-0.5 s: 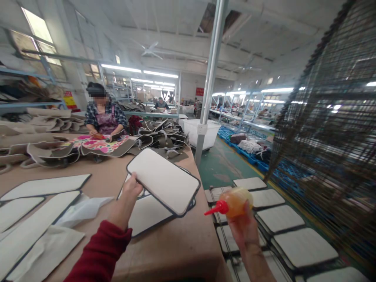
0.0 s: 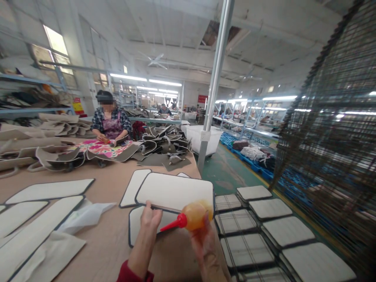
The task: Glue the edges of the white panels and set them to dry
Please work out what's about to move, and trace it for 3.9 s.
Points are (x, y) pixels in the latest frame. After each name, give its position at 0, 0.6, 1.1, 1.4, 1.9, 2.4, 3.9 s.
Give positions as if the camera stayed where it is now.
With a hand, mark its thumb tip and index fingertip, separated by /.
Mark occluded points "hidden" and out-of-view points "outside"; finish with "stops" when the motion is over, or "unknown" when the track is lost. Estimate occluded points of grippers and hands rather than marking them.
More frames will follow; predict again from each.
glue squeeze bottle with red nozzle: (197, 215) (198, 210) (185, 222) (209, 215) (219, 182) (218, 184) (218, 196)
white panel with dark edging: (175, 193) (173, 195) (155, 213) (138, 225) (114, 231) (110, 230) (103, 235)
left hand: (149, 202)/(154, 194) (144, 207)/(143, 203) (162, 198)/(165, 192) (149, 200)/(154, 198) (131, 207)/(149, 192) (133, 202)/(149, 191) (129, 206)/(146, 199)
right hand: (207, 212)/(199, 207) (207, 206)/(201, 204) (192, 217)/(186, 211) (218, 210)/(209, 204) (227, 181)/(224, 169) (224, 186)/(222, 170) (226, 199)/(222, 178)

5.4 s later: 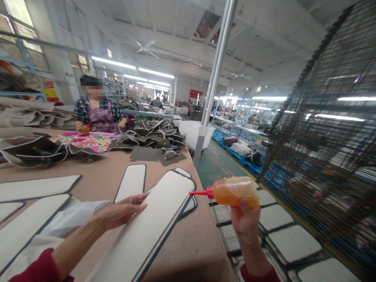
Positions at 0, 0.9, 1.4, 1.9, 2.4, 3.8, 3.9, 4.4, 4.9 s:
glue squeeze bottle with red nozzle: (234, 192) (229, 194) (228, 196) (227, 200) (227, 204) (222, 217) (222, 216) (232, 216) (234, 192)
white panel with dark edging: (148, 226) (150, 227) (152, 226) (157, 223) (158, 219) (155, 191) (155, 189) (157, 182) (160, 188)
left hand: (149, 207)/(159, 196) (154, 202)/(159, 190) (154, 198)/(158, 187) (156, 192)/(156, 182) (157, 186)/(160, 178) unknown
right hand: (241, 195)/(244, 178) (236, 197)/(238, 178) (235, 201)/(235, 182) (234, 206)/(234, 185) (236, 212)/(233, 189) (228, 223)/(228, 194) (228, 223)/(230, 197) (241, 219)/(235, 203) (242, 194)/(241, 181)

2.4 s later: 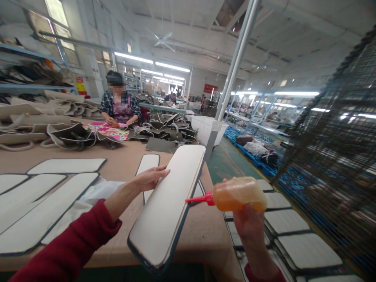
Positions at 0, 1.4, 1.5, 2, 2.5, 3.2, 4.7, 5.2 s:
glue squeeze bottle with red nozzle: (238, 194) (232, 206) (232, 205) (242, 207) (247, 184) (226, 192) (232, 177) (229, 189)
white panel with dark edging: (172, 201) (169, 177) (169, 175) (170, 170) (173, 175) (168, 182) (167, 192) (169, 183)
right hand: (247, 201)/(246, 181) (238, 211)/(239, 186) (238, 211)/(241, 189) (252, 210)/(246, 195) (255, 186)/(255, 175) (236, 192)/(233, 175) (239, 183)/(241, 163) (237, 195)/(236, 172)

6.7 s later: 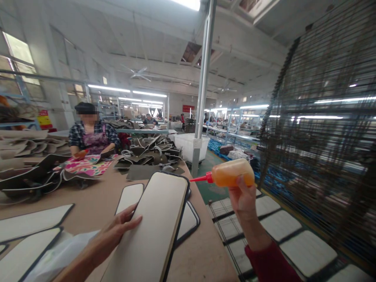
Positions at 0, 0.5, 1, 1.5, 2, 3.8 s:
glue squeeze bottle with red nozzle: (232, 174) (230, 177) (210, 187) (207, 209) (214, 198) (266, 240)
white panel with dark edging: (153, 229) (153, 228) (156, 240) (158, 242) (159, 244) (197, 205)
left hand: (145, 214)/(147, 202) (143, 215)/(144, 202) (155, 214)/(157, 203) (155, 220)/(161, 202) (157, 218)/(161, 203) (191, 192)/(193, 182)
right hand: (238, 174)/(239, 168) (235, 180)/(236, 167) (214, 188)/(219, 177) (211, 215)/(216, 196) (217, 201)/(222, 191) (300, 248)/(288, 238)

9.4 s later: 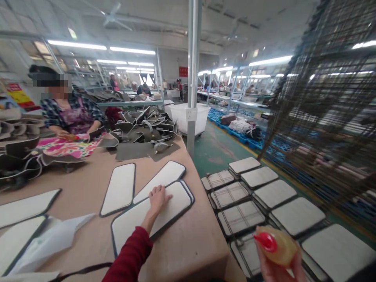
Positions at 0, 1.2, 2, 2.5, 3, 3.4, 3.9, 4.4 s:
glue squeeze bottle with red nozzle: (278, 247) (265, 221) (299, 203) (373, 217) (366, 213) (370, 217) (352, 215) (339, 218)
white panel with dark edging: (152, 215) (151, 231) (163, 227) (203, 263) outside outside outside outside
left hand: (168, 194)/(165, 186) (173, 208)/(168, 200) (196, 205)/(193, 208) (231, 224)/(220, 223) (235, 229)/(225, 228) (226, 224)/(215, 223) (220, 217)/(210, 219) (213, 211)/(202, 215)
right hand: (292, 249)/(274, 237) (280, 219)/(264, 210) (334, 213)/(301, 184) outside/(371, 177) outside/(371, 178) outside/(368, 184) outside/(353, 192) outside/(338, 190)

